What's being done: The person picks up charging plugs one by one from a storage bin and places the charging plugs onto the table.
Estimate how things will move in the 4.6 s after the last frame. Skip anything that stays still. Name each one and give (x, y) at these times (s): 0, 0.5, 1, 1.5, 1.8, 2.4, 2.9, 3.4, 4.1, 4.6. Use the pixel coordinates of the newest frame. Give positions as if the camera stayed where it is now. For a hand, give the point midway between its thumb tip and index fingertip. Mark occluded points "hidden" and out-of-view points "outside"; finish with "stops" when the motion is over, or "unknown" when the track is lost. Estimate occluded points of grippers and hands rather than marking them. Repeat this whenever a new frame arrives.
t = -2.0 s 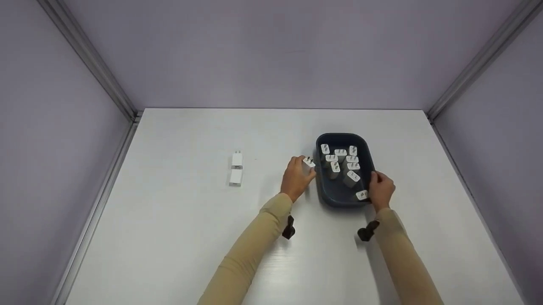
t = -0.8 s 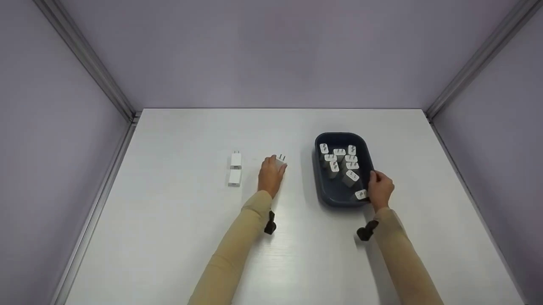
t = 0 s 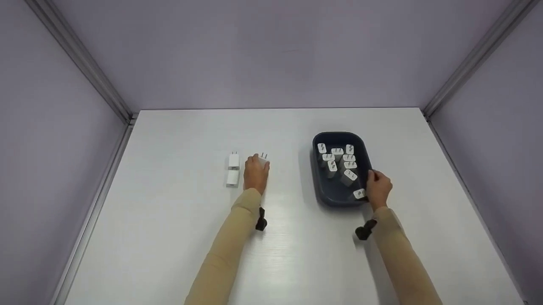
white charging plug: (262, 160) (257, 159) (259, 162) (259, 161) (259, 161) (252, 158) (246, 157) stops
left hand: (264, 158) (259, 158) (260, 160) (258, 161) (258, 163) (252, 160) (247, 160) (252, 160) (264, 166) (276, 167)

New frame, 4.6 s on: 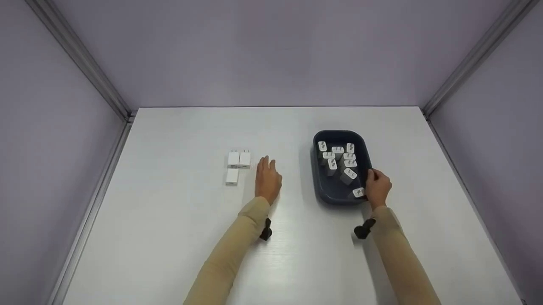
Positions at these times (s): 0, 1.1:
left hand: (276, 165) (320, 166)

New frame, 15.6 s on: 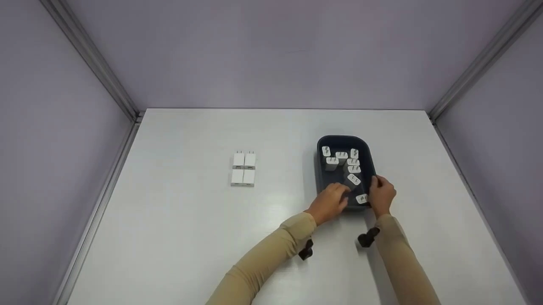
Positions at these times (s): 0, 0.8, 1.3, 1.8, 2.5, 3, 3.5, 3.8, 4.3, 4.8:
white charging plug: (361, 199) (361, 199) (361, 198) (361, 199) (358, 197) (354, 191) (349, 185) (347, 182) (342, 177) (332, 169)
left hand: (347, 193) (357, 193) (360, 194) (362, 197) (355, 198) (351, 193) (348, 186) (347, 183) (342, 177) (332, 169)

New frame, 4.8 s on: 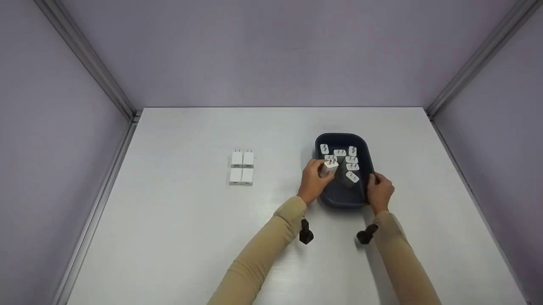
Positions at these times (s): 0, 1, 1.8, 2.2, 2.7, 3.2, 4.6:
white charging plug: (330, 167) (306, 166) (295, 168) (288, 166) (282, 167) (278, 166) (269, 172)
left hand: (330, 166) (306, 163) (295, 165) (288, 163) (282, 163) (278, 163) (265, 170)

